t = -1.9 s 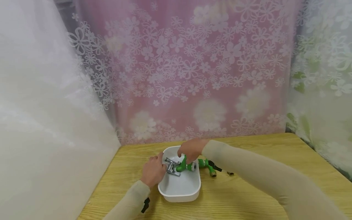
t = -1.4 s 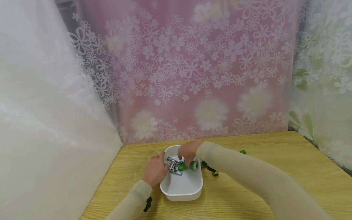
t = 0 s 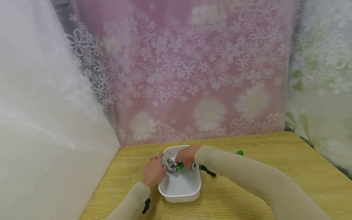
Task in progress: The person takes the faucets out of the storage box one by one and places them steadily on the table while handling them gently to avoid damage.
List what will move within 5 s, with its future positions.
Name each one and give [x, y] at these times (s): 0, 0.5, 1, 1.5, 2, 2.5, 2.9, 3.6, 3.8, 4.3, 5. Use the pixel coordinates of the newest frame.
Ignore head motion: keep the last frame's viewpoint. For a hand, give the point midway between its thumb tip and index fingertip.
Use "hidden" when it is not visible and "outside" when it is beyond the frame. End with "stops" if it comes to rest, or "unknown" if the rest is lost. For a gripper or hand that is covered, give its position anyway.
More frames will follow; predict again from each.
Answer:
green faucet: [183, 166] [180, 164] [189, 160] [207, 154] [225, 151] [242, 149] [250, 151] [256, 156] [256, 157] [257, 158] [258, 160]
right hand: [188, 167] [185, 166] [192, 162] [209, 157] [227, 153] [244, 152] [252, 154] [258, 158] [257, 159] [261, 153] [264, 157]

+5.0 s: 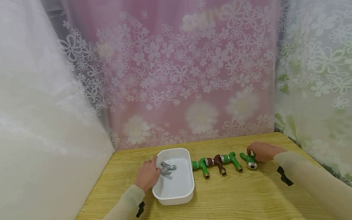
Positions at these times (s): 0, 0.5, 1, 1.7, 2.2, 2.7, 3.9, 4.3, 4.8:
right hand: [255, 157] [256, 159] [257, 160] [254, 159] [254, 158] [254, 159] [229, 153] [209, 155] [190, 157]

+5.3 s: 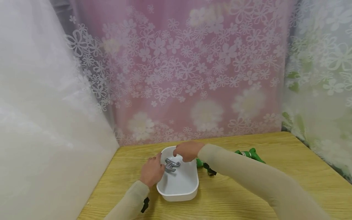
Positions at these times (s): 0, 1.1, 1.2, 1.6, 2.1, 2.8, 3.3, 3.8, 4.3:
silver chrome faucet: [171, 165] [170, 166] [170, 166] [171, 168] [177, 171] [178, 169] [179, 166] [191, 160] [207, 152]
right hand: [183, 159] [176, 166] [177, 166] [180, 167] [182, 170] [184, 170] [186, 167] [198, 162] [216, 155]

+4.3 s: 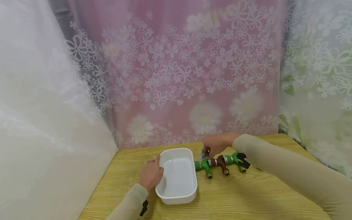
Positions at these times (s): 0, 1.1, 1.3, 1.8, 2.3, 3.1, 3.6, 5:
silver chrome faucet: [205, 153] [245, 151] [250, 151] [262, 153] [265, 154] [267, 157] [269, 159] [264, 158]
right hand: [214, 157] [254, 155] [258, 155] [270, 154] [272, 155] [273, 157] [270, 156] [266, 158]

